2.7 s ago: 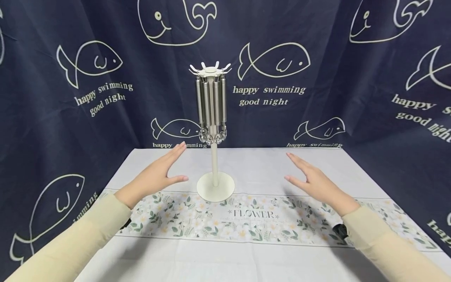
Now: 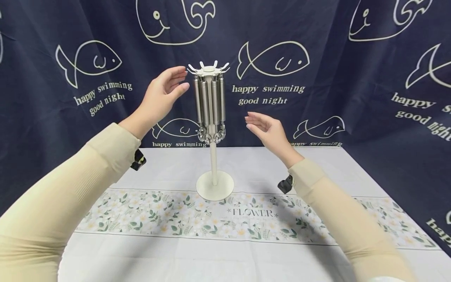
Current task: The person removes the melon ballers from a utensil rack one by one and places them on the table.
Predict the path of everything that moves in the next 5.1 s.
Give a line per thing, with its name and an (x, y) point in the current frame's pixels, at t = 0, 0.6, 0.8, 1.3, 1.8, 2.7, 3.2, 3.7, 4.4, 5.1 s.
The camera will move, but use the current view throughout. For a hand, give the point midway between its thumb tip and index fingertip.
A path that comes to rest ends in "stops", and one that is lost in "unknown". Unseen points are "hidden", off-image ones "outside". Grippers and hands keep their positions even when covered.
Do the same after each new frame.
steel melon baller: hidden hidden hidden (223, 106) (224, 106) (227, 99) (236, 93) (243, 104) (248, 123) (250, 147)
left hand: (190, 77) (193, 70) stops
right hand: (252, 120) (236, 110) (231, 109) (226, 108) (227, 106) (230, 101) (239, 97) (247, 107) (252, 125) (253, 148)

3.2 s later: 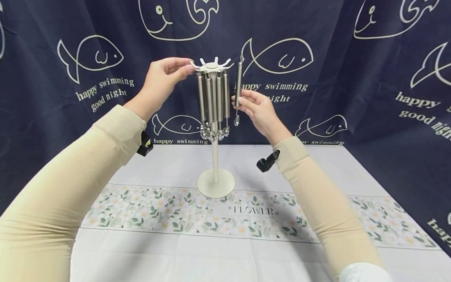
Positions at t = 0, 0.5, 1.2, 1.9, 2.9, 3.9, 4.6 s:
steel melon baller: (239, 91) (246, 101) (251, 121) (252, 145) (250, 161) (251, 171) (250, 172)
right hand: (241, 95) (249, 105) (254, 123) (255, 146) (253, 161) (255, 170) (256, 170)

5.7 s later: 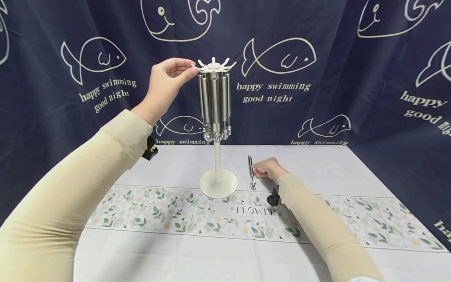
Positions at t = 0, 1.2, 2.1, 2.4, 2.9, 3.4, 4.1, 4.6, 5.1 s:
steel melon baller: hidden hidden (228, 105) (228, 105) (229, 104) (229, 105) (234, 94) (240, 96) (245, 104)
right hand: (259, 167) (243, 130) (235, 103) (233, 100) (232, 97) (232, 97) (239, 92) (245, 94) (250, 101)

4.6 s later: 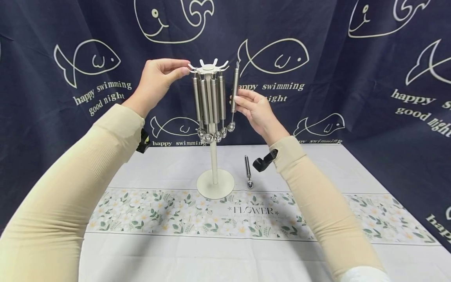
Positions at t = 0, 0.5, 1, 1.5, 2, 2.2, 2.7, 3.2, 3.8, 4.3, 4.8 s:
steel melon baller: (235, 96) (240, 104) (243, 114) (249, 129) (252, 142) (254, 148) (256, 160) (256, 166) (255, 170) stops
right hand: (239, 95) (245, 101) (248, 110) (253, 125) (256, 138) (258, 144) (259, 157) (260, 164) (260, 167) stops

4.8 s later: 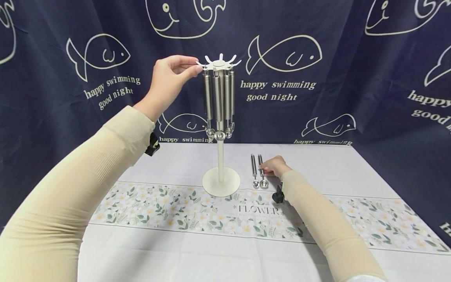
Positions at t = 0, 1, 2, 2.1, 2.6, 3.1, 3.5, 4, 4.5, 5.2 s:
steel melon baller: hidden (229, 104) (229, 104) (229, 104) (229, 104) (229, 104) (230, 104) (232, 104) (239, 96) (248, 103)
right hand: (269, 167) (270, 160) (258, 132) (257, 129) (249, 110) (241, 96) (236, 94) (237, 92) (242, 88) (252, 94)

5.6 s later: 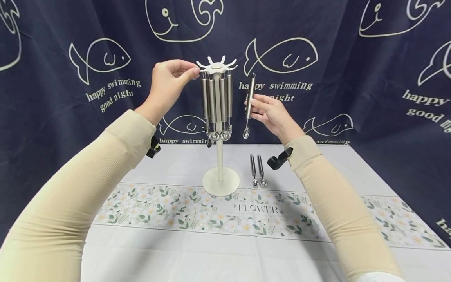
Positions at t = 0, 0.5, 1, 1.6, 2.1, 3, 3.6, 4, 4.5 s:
steel melon baller: (250, 106) (250, 110) (251, 113) (255, 118) (259, 125) (267, 144) (273, 157) (274, 164) (275, 168)
right hand: (255, 98) (255, 102) (256, 105) (260, 110) (263, 118) (272, 137) (275, 151) (277, 158) (277, 160)

